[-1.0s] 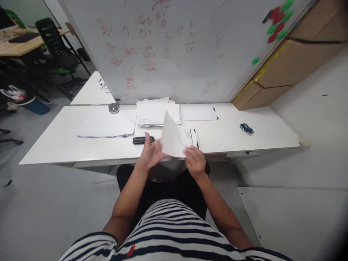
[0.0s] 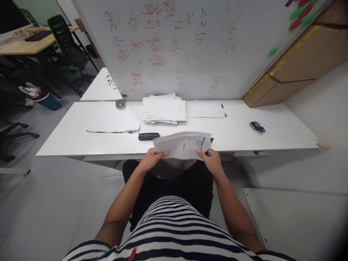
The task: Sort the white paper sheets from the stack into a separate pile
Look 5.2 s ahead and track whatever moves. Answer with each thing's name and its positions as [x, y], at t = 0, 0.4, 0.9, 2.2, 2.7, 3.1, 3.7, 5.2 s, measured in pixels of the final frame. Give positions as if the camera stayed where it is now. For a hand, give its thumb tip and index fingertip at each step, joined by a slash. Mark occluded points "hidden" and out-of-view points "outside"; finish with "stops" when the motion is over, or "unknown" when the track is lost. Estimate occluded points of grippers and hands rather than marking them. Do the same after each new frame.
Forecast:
black stapler: [149, 136] [149, 136] [149, 136] [154, 139] [153, 142] [155, 142] [157, 142] [154, 139]
white printed sheets with black edge marks: [183, 145] [179, 138] [181, 152] [182, 156] [173, 159] [173, 158] [172, 157] [211, 121]
left hand: [167, 152]/[168, 149] [168, 142]/[166, 140] [165, 148]/[163, 141] [156, 142]/[153, 137] [156, 145]/[154, 140] [155, 130]/[155, 131] [158, 129]/[159, 130] [154, 141]/[151, 136]
right hand: [197, 150]/[197, 149] [189, 145]/[188, 142] [194, 157]/[193, 154] [197, 159]/[196, 156] [188, 158]/[187, 154] [188, 158]/[187, 155] [188, 159]/[187, 154] [226, 125]/[224, 126]

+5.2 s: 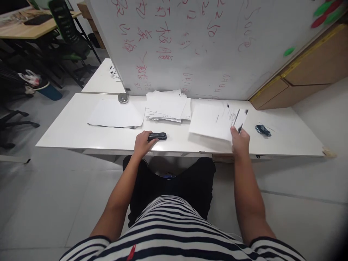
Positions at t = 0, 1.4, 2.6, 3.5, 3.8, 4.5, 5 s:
black stapler: [157, 136] [156, 136] [156, 136] [148, 137] stops
white printed sheets with black edge marks: [217, 122] [212, 111] stops
blank white sheets: hidden [169, 111] [166, 104] [167, 138] [171, 136] [177, 138] [188, 139]
left hand: [157, 139]/[153, 134] [156, 138]/[152, 134] [156, 138]/[152, 133] [149, 147]/[145, 125] [164, 139]/[164, 136] [168, 142]/[166, 138] [165, 140]/[163, 134]
right hand: [232, 126]/[230, 128] [181, 115]/[179, 111] [178, 111]/[180, 113] [194, 134]/[193, 138] [190, 134]/[189, 131] [189, 142]/[194, 136] [204, 147]/[203, 146]

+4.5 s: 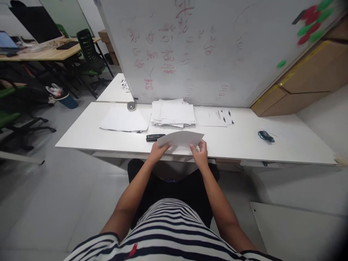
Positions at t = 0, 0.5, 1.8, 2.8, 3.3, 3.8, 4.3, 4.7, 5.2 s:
black stapler: [155, 138] [155, 138] [161, 139] [163, 139] [153, 139] [161, 141] stops
blank white sheets: [180, 141] [190, 141] [188, 151] [177, 154] [177, 152] [188, 153] [192, 152] [195, 150] [205, 134]
left hand: [171, 143]/[170, 140] [169, 142]/[167, 136] [163, 141]/[161, 137] [166, 132]/[166, 128] [170, 132]/[171, 131] [156, 133]/[156, 139] stops
right hand: [192, 144]/[196, 139] [206, 149]/[205, 149] [203, 157]/[202, 155] [193, 159]/[191, 157] [192, 159]/[190, 158] [206, 153]/[205, 154] [211, 157]/[209, 155] [215, 156]/[213, 155] unknown

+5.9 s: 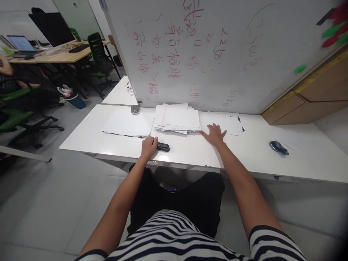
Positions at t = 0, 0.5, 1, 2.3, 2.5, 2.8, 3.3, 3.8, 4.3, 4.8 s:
white sheets with a printed form: hidden hidden hidden [193, 144] [188, 166] [190, 164] [193, 159] [189, 150] [187, 152] [191, 160]
left hand: [157, 138]/[156, 144] [157, 138]/[156, 144] [157, 138]/[154, 145] [150, 146]/[159, 144] [178, 165]/[178, 159] [179, 164]/[180, 159] [177, 152]/[178, 149] [177, 151]/[176, 148] [175, 152]/[176, 150] [161, 145]/[158, 141]
right hand: [202, 131]/[208, 126] [209, 129]/[211, 126] [207, 127]/[208, 122] [205, 154]/[204, 154] [193, 175]/[192, 176] [208, 176]/[207, 174] [210, 165]/[222, 154] [201, 156]/[203, 150] [199, 163]/[198, 160] [203, 169]/[202, 168]

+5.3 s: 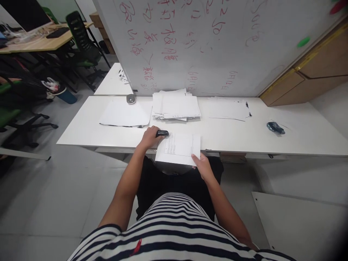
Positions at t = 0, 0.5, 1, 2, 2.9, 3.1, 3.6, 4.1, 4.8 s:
black stapler: [161, 133] [152, 135] [163, 134] [164, 134] [163, 133] [163, 134] [163, 133] [163, 133] [157, 131]
white sheets with a printed form: [179, 148] [178, 149] [178, 148] [225, 107] [223, 107] [229, 109] stops
white sheets with lines of text: hidden hidden hidden hidden hidden hidden [177, 104] [179, 101] [180, 144]
left hand: [163, 137]/[161, 133] [169, 125]/[169, 126] [160, 121]/[164, 122] [158, 128]/[157, 133] [158, 127]/[157, 132] [157, 127]/[157, 132] [157, 127]/[157, 132] [157, 127]/[157, 132] [164, 143]/[171, 141]
right hand: [192, 154]/[191, 153] [190, 153]/[189, 153] [192, 154]/[190, 154] [236, 108]/[239, 107] [220, 112]/[223, 109] [204, 111]/[205, 106] [181, 117]/[183, 111] [188, 108]/[188, 110] [196, 146]/[195, 155]

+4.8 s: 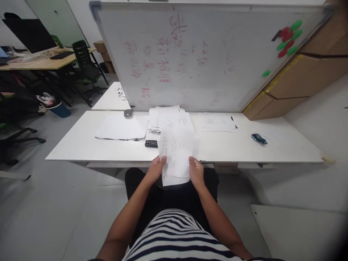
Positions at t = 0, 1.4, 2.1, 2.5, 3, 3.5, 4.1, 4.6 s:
white sheets with lines of text: [176, 156] [191, 156] [184, 144] [179, 146] [197, 156] [192, 166] [181, 164] [178, 165]
left hand: [161, 155]/[167, 154] [176, 159]/[176, 155] [176, 150]/[168, 140] [174, 152]/[172, 149] [171, 150]/[166, 143] [157, 145]/[155, 140] [157, 146]/[156, 142] [159, 140]/[157, 145]
right hand: [191, 157]/[191, 167] [196, 165]/[197, 164] [190, 153]/[192, 148] [194, 155]/[198, 148] [207, 166]/[207, 164] [206, 169]/[203, 169] [194, 163]/[192, 162] [191, 163]/[189, 163]

